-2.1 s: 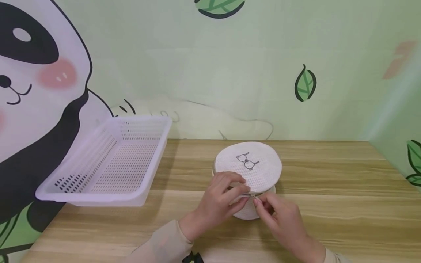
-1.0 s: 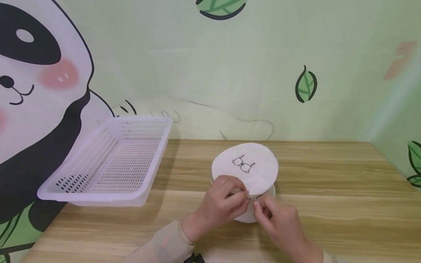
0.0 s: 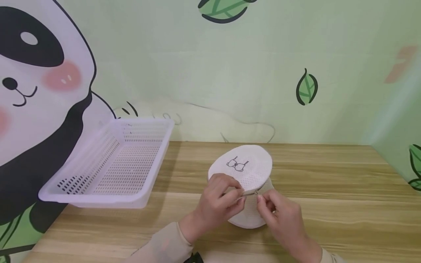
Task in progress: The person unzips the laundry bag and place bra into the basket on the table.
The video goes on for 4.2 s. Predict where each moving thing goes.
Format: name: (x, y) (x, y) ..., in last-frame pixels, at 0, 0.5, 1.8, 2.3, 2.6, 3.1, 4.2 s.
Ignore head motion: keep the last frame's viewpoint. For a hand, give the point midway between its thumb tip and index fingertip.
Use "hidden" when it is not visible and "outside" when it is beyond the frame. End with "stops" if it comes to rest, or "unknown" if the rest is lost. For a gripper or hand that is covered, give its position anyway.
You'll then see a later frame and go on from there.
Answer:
white mesh laundry bag: (242, 186) (242, 186) (248, 187) stops
left hand: (236, 189) (236, 189) (232, 183) (230, 179) (229, 177) (226, 173) (241, 182)
right hand: (255, 196) (257, 193) (266, 186) (267, 186) (267, 185) (269, 185) (261, 192)

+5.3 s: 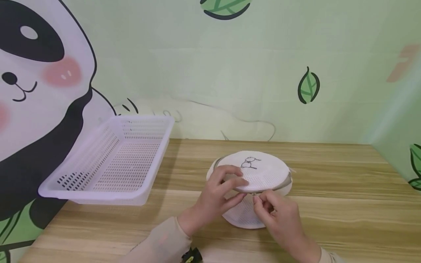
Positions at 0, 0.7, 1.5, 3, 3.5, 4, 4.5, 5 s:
white mesh laundry bag: (249, 188) (248, 190) (247, 193) (245, 194) (244, 194) (244, 195) (245, 197) (246, 199)
right hand: (252, 197) (254, 197) (256, 196) (254, 195) (255, 193) (254, 195) (254, 195) (265, 186)

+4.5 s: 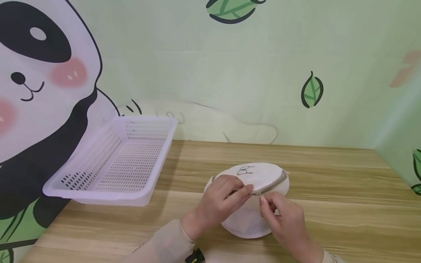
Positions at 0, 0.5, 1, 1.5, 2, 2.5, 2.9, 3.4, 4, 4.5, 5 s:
white mesh laundry bag: (248, 199) (249, 202) (249, 202) (247, 203) (246, 203) (244, 203) (242, 203) (242, 203) (241, 203) stops
left hand: (245, 184) (241, 182) (235, 178) (232, 175) (233, 177) (245, 184) (247, 185) (248, 189) (246, 191) stops
right hand: (257, 197) (268, 188) (274, 184) (274, 182) (273, 183) (266, 190) (260, 195) (257, 199) (258, 199) (260, 196) (263, 194)

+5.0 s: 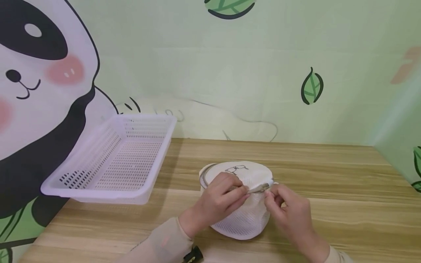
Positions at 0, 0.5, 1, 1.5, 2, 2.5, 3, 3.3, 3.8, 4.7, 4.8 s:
left hand: (243, 187) (243, 188) (244, 190) (248, 192) (250, 193) (249, 199) (246, 202) (243, 199) (219, 183) (207, 183) (206, 183)
right hand: (263, 192) (263, 191) (264, 190) (264, 191) (273, 180) (267, 174) (262, 174) stops

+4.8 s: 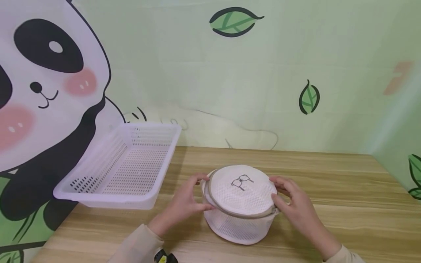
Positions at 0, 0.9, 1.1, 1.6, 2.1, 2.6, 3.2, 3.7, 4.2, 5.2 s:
white mesh laundry bag: (240, 204) (240, 203) (240, 203) (241, 204) (242, 205) (242, 207) (245, 202) (250, 199) (254, 201) (256, 203)
left hand: (210, 189) (210, 188) (211, 188) (211, 189) (212, 189) (212, 189) (214, 189) (216, 192) (217, 194) (222, 199)
right hand: (263, 182) (247, 186) (236, 192) (230, 197) (230, 197) (233, 191) (264, 166) (298, 154) (315, 158) (330, 170)

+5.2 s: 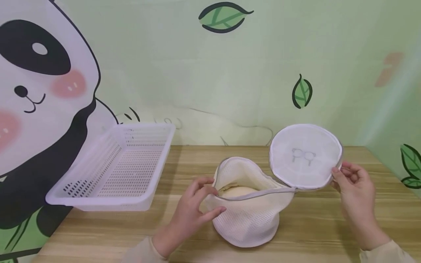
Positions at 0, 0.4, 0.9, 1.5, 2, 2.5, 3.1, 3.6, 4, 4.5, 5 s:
left hand: (218, 196) (219, 195) (218, 194) (219, 193) (217, 194) (220, 197) (229, 206) (230, 207) (230, 207) (226, 202) (229, 203)
right hand: (323, 163) (317, 172) (305, 175) (298, 184) (278, 192) (267, 183) (274, 178) (268, 198) (263, 199) (267, 198) (277, 196)

